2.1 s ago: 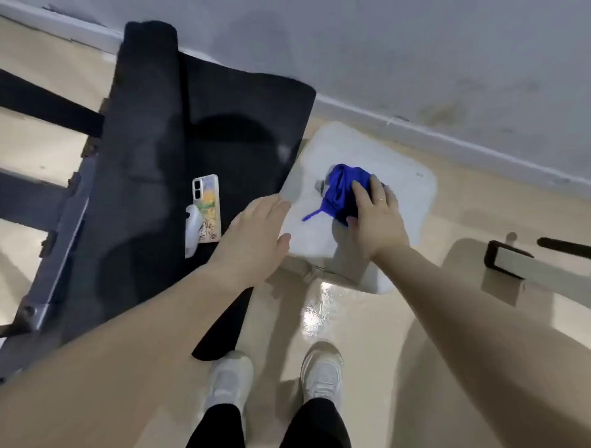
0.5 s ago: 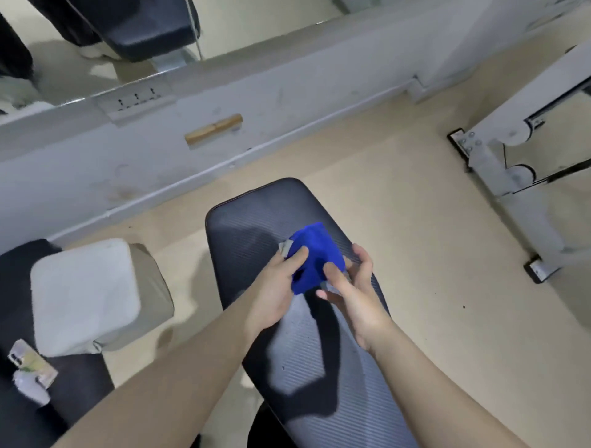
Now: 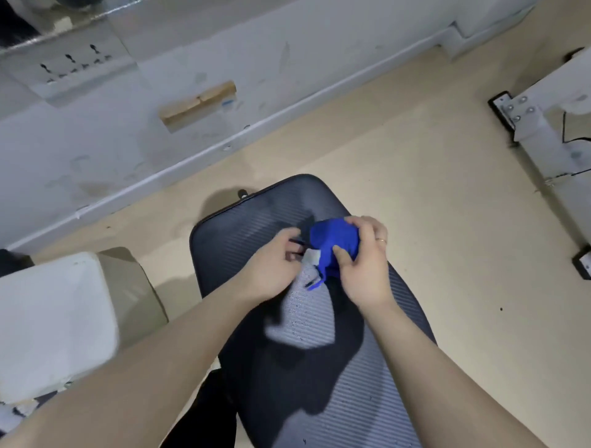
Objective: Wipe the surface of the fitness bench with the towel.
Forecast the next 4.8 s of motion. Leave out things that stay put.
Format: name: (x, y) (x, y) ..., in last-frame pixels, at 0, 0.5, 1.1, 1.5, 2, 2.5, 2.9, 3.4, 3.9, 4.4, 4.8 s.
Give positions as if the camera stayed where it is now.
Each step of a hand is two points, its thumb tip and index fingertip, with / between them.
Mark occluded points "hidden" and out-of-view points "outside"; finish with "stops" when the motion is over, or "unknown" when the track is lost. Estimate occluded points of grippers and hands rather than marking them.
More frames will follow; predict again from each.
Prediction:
blue towel: (332, 244) (321, 214) (296, 187) (294, 195) (291, 201) (257, 216) (236, 215) (202, 272) (225, 335) (244, 318) (261, 317)
left hand: (294, 261)/(299, 232) (277, 247)/(258, 185) (278, 246)/(259, 184) (279, 246)/(258, 183) (250, 245)/(190, 204) (223, 217)/(209, 222) (179, 229)/(209, 226) (163, 236)/(203, 233) (184, 274)/(210, 270) (202, 276)/(207, 266) (217, 281)/(198, 267)
right hand: (337, 250)/(342, 222) (304, 231)/(309, 213) (299, 198)/(287, 182) (297, 208)/(284, 194) (283, 214)/(279, 193) (248, 233)/(248, 211) (227, 231)/(229, 213) (192, 288)/(191, 267) (216, 357)/(208, 341) (239, 344)/(229, 325) (259, 335)/(245, 315)

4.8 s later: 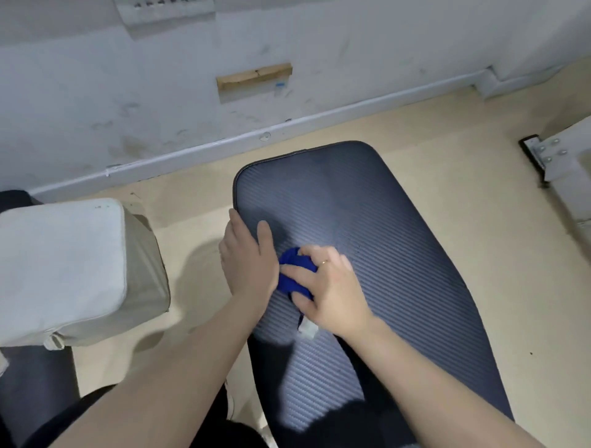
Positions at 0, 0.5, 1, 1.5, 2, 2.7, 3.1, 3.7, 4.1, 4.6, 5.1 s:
blue towel: (298, 272) (315, 251) (369, 201) (392, 204) (352, 258) (293, 248) (269, 268) (297, 315) (325, 327) (344, 343) (394, 323)
left hand: (259, 220)/(236, 212) (284, 231)/(260, 199) (316, 253)/(306, 227) (318, 254)/(307, 229) (311, 248)/(306, 229) (228, 255)/(250, 267) (214, 263)/(258, 264) (248, 271)/(245, 256) (281, 283)/(247, 253) (289, 283)/(247, 257) (376, 347)/(364, 288)
right hand: (294, 290)/(280, 268) (313, 265)/(299, 245) (363, 207)/(358, 188) (384, 212)/(378, 195) (348, 270)/(338, 250) (291, 258)/(284, 240) (264, 286)/(254, 265) (295, 334)/(280, 309) (323, 343)/(310, 319) (340, 362)/(328, 338) (388, 338)/(378, 309)

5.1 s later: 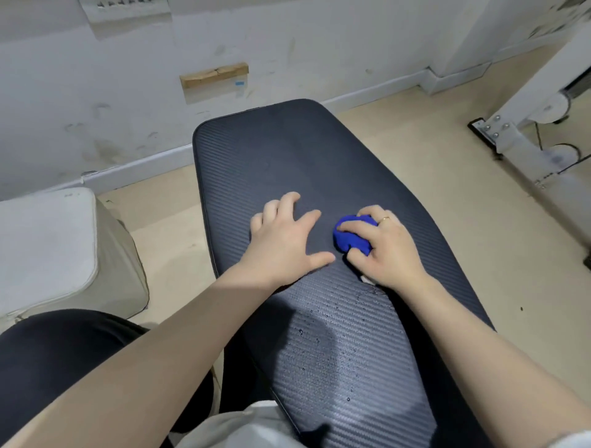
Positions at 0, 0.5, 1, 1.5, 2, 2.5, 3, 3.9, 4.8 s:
blue towel: (355, 235) (401, 194) (378, 206) (282, 248) (244, 310) (254, 340) (279, 305) (321, 291) (356, 261)
left hand: (336, 250)/(319, 202) (343, 277)/(322, 207) (340, 275)/(321, 213) (235, 232)/(213, 229) (207, 244)/(240, 248) (221, 248)/(229, 243) (240, 261)/(209, 251) (266, 271)/(208, 249) (307, 295)/(261, 252)
right hand: (350, 247)/(339, 229) (395, 199)/(385, 185) (371, 214)/(361, 199) (278, 261)/(266, 243) (244, 331)/(228, 310) (250, 363)/(237, 342) (273, 317)/(261, 289) (311, 301)/(310, 272) (347, 268)/(342, 250)

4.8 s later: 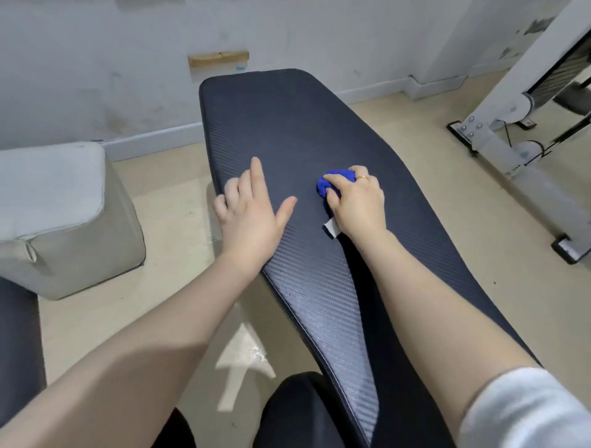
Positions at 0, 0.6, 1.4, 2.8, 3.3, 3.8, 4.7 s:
blue towel: (335, 184) (371, 228) (357, 176) (283, 237) (320, 276) (359, 304) (405, 275)
left hand: (292, 194)/(255, 159) (351, 254)/(332, 240) (338, 242)/(331, 234) (226, 193)/(256, 208) (275, 243)/(258, 251) (271, 255)/(241, 259) (298, 250)/(243, 246)
right hand: (327, 188)/(324, 176) (365, 234)/(355, 219) (355, 179)/(348, 169) (288, 255)/(271, 248) (326, 286)/(311, 284) (368, 321)/(353, 320) (413, 284)/(401, 282)

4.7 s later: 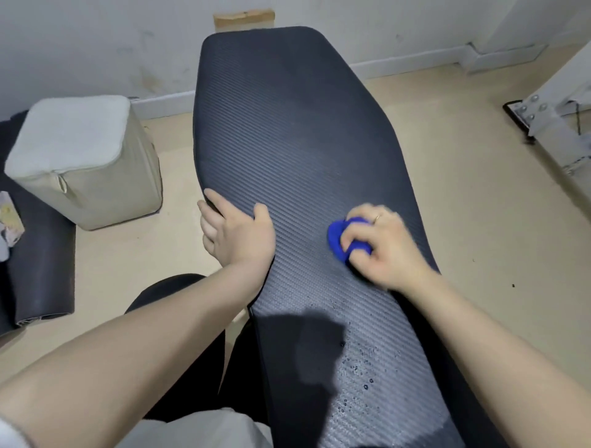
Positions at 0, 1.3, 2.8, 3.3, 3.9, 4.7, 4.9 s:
blue towel: (349, 239) (286, 242) (266, 333) (290, 309) (247, 231) (338, 320) (330, 363)
left hand: (251, 202)/(202, 191) (234, 303)/(248, 245) (244, 282)/(258, 258) (243, 286)/(255, 262) (201, 303)/(210, 278) (273, 402)/(258, 345) (272, 393)/(261, 345)
right hand: (354, 249)/(345, 246) (283, 253)/(279, 246) (269, 349)/(260, 345) (290, 319)/(286, 310) (251, 245)/(238, 228) (337, 332)/(324, 318) (330, 384)/(318, 362)

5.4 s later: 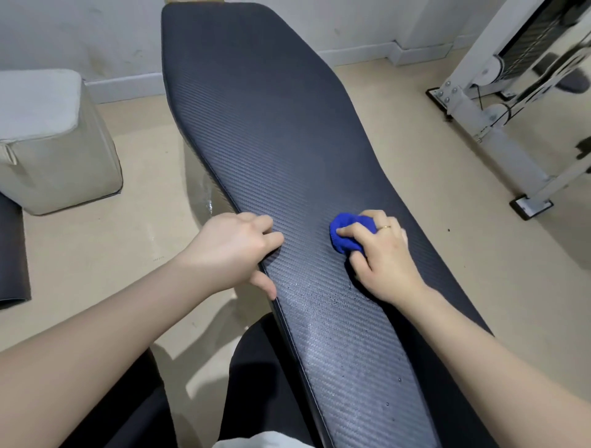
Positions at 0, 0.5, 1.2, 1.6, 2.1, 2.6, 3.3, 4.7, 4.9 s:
blue towel: (352, 234) (371, 214) (293, 238) (344, 245) (352, 255) (386, 250) (371, 271) (353, 411) (370, 361)
left hand: (280, 304)/(259, 256) (288, 291)/(259, 264) (277, 293)/(263, 220) (272, 277)/(270, 222) (297, 320)/(303, 269) (296, 341)/(316, 278) (299, 338)/(303, 283) (291, 360)/(302, 313) (318, 390)/(321, 338)
right hand: (353, 251)/(339, 235) (370, 223)/(362, 208) (291, 253)/(290, 238) (340, 260)/(340, 247) (348, 269)/(343, 247) (383, 261)/(373, 240) (365, 284)/(354, 264) (355, 437)/(345, 421) (366, 376)/(358, 357)

